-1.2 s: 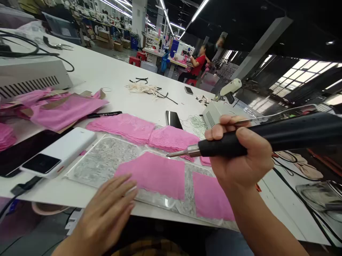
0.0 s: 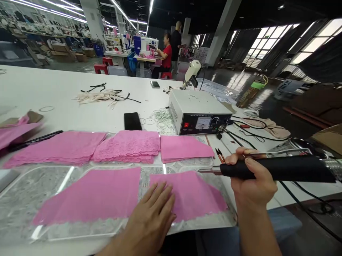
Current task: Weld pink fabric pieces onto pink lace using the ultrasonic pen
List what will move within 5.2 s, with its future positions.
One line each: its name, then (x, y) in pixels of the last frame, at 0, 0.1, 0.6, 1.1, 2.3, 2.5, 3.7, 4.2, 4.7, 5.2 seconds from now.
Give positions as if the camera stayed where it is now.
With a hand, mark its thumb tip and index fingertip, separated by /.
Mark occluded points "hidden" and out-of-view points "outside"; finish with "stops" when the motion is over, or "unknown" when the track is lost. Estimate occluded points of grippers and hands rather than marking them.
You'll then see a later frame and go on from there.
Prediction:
black ultrasonic welding pen: (267, 169) (270, 174) (263, 180) (290, 192) (309, 211) (310, 210) hidden (243, 171) stops
left hand: (173, 211)/(177, 196) (185, 212)/(186, 192) (201, 217)/(198, 190) (196, 213)/(198, 189) (198, 209)/(199, 186) (197, 210)/(199, 187) (201, 216)/(196, 188) (202, 216)/(197, 188) (204, 220)/(198, 190) (203, 217)/(197, 189)
right hand: (247, 160)/(247, 156) (252, 165)/(251, 161) (254, 171)/(255, 165) (274, 181)/(273, 173) (295, 199)/(294, 191) (290, 196)/(290, 191) unknown

